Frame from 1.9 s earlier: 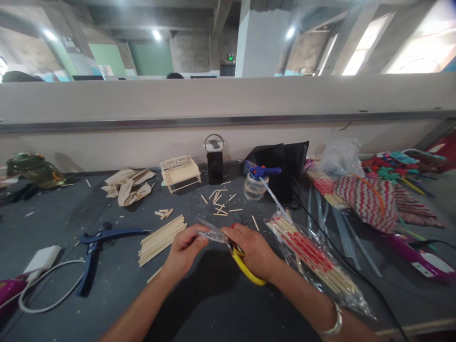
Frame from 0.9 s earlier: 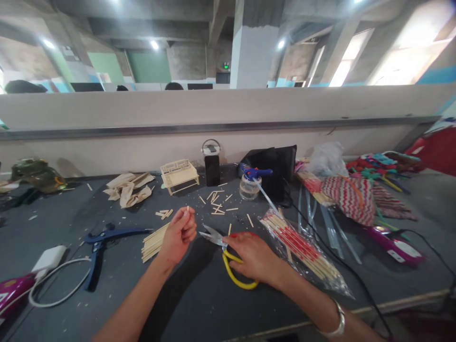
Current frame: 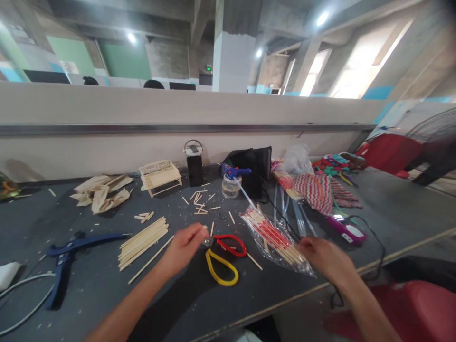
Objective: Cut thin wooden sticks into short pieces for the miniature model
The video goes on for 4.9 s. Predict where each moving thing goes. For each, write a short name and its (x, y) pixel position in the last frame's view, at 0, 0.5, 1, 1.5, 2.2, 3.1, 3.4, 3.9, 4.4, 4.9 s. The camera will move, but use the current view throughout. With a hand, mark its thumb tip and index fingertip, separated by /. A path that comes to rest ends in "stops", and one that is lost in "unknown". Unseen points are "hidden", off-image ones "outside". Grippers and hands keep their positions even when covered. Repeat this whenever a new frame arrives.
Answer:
clear bag of red-wrapped chopsticks: (274, 238) (262, 238) (256, 238) stops
pair of wooden chopsticks: hidden hidden hidden (188, 219) (192, 218) (201, 226) (193, 230) (190, 208) (167, 201) (176, 207)
clear and red chopstick wrapper: hidden hidden hidden (187, 229) (191, 239) (187, 257) stops
short wooden stick: hidden hidden (230, 245) (178, 226) (182, 241) (185, 231) (187, 229) (177, 224) (184, 216) hidden
left hand: (208, 230)/(209, 242) (266, 260)/(267, 258) (238, 221)/(244, 232) (189, 233)/(193, 227) (192, 242)/(194, 244) (194, 221)/(201, 225) (195, 228)/(200, 236) (182, 216)/(192, 216) (177, 204)/(183, 199) (181, 203)/(183, 204)
right hand: (299, 242)/(298, 248) (261, 208)/(264, 211) unknown

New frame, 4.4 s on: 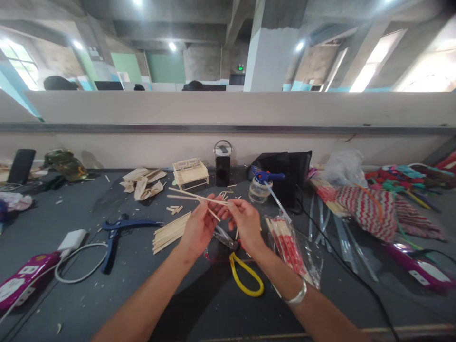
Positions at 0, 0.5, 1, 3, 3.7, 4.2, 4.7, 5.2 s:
blue pipe cutter: (117, 230) (117, 230) (117, 230) (116, 219) (254, 199) (279, 196) (209, 219) (231, 218)
pair of wooden chopsticks: (198, 197) (207, 204) (213, 209) (130, 224) (169, 220) (198, 194) (199, 193) (207, 183)
left hand: (207, 201)/(213, 197) (212, 201)/(214, 202) (225, 215)/(225, 218) (135, 248)/(149, 253) (175, 229)/(180, 236) (205, 204)/(206, 207) (211, 203)/(212, 210) (218, 191)/(221, 197)
right hand: (232, 200)/(231, 202) (224, 236)/(226, 229) (225, 245)/(235, 240) (146, 216)/(143, 210) (276, 198)/(248, 211) (270, 201)/(257, 222) (213, 237)/(223, 207) (228, 240)/(224, 207)

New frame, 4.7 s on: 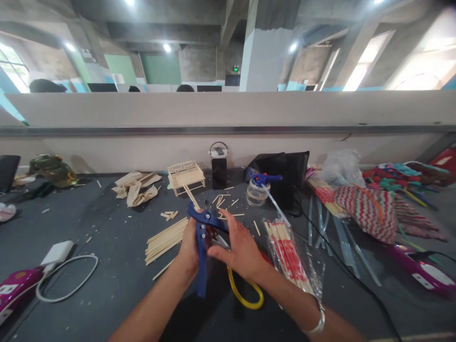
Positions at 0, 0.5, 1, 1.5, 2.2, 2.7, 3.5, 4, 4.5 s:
blue pipe cutter: (204, 228) (228, 229) (244, 215) (244, 219) (243, 221) (243, 222) stops
pair of wooden chopsticks: (193, 199) (202, 188) (208, 203) (213, 203) (211, 202) (210, 203) (212, 201) (211, 197) (208, 197)
left hand: (206, 210)/(208, 217) (214, 197)/(216, 203) (217, 207)/(216, 211) (219, 209)/(224, 205) (216, 208)/(221, 206) (215, 206)/(217, 209) (217, 206)/(223, 205) (218, 207)/(221, 212) (218, 207)/(219, 213)
right hand: (208, 247)/(220, 213) (224, 250)/(220, 213) (225, 231)/(230, 219) (224, 230)/(229, 231) (227, 233)/(227, 229) (220, 239)/(224, 231) (219, 238)/(225, 223) (219, 238)/(229, 225) (220, 238)/(229, 225)

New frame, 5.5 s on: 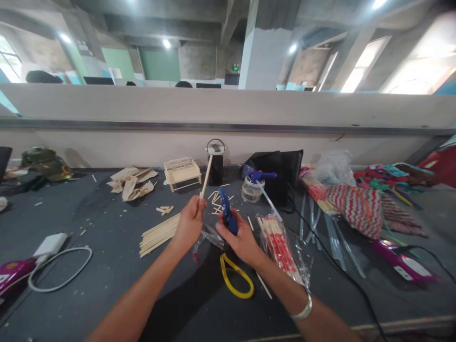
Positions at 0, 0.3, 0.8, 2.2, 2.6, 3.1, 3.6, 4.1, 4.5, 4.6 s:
blue pipe cutter: (228, 214) (224, 216) (227, 217) (220, 231) (217, 232) (216, 222) (221, 248) (226, 276) (231, 273) (231, 272)
pair of wooden chopsticks: (206, 182) (213, 185) (224, 189) (232, 210) (226, 212) (215, 203) (219, 230) (223, 248) (219, 288) (220, 287)
left hand: (205, 201)/(204, 212) (197, 207)/(199, 213) (207, 211)/(208, 212) (212, 233)/(199, 249) (208, 234)/(196, 249) (207, 217)/(199, 226) (212, 244)/(204, 252) (215, 267)/(206, 277) (203, 306)/(198, 328) (202, 306)/(198, 327)
right hand: (217, 225)/(220, 218) (217, 229)/(217, 222) (220, 230)/(218, 223) (222, 241)/(211, 224) (216, 240)/(213, 237) (215, 233)/(217, 235) (220, 270)/(227, 270) (221, 300)/(226, 296) unknown

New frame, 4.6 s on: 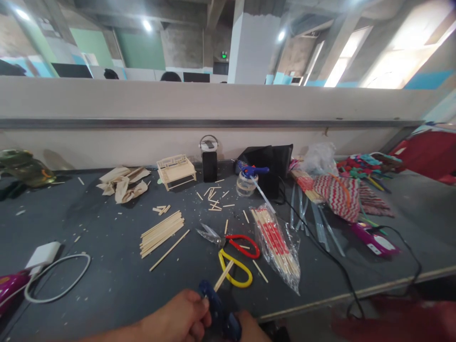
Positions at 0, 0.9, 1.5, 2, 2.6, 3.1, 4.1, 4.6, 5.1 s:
blue pipe cutter: (231, 265) (241, 257) (225, 237) (212, 230) (197, 232) (204, 225) (221, 221) (224, 220) (226, 220)
pair of wooden chopsticks: (222, 278) (207, 257) (199, 247) (191, 243) (190, 245) (190, 241) (187, 243) (184, 242) (191, 242)
left hand: (206, 298)/(205, 316) (182, 245)/(179, 246) (193, 258)/(192, 259) (193, 254)/(191, 255) (194, 243)/(201, 241) (196, 245)/(202, 249) (195, 246)/(198, 253) (194, 246)/(196, 251) (200, 246)/(200, 254)

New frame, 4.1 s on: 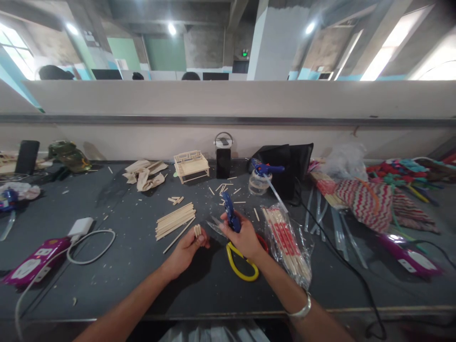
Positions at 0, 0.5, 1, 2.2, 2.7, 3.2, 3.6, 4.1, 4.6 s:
blue pipe cutter: (231, 214) (234, 213) (236, 213) (223, 238) (248, 223) (245, 235) (234, 259) (233, 268) (233, 271)
pair of wooden chopsticks: (197, 231) (195, 229) (201, 230) (203, 241) (208, 247) (211, 233) (215, 266) (223, 269) (225, 272)
left hand: (205, 234)/(207, 242) (204, 234)/(205, 240) (209, 234)/(209, 243) (211, 246)/(201, 263) (207, 221)/(195, 230) (222, 246)/(204, 256) (227, 275)/(207, 298) (230, 282)/(206, 308) (234, 289)/(206, 309)
right hand: (221, 224)/(223, 220) (223, 222)/(225, 218) (225, 223)/(227, 217) (238, 246)/(225, 230) (236, 245)/(233, 237) (239, 249)/(235, 238) (246, 270)/(227, 242) (251, 277)/(226, 244) (258, 278)/(227, 245)

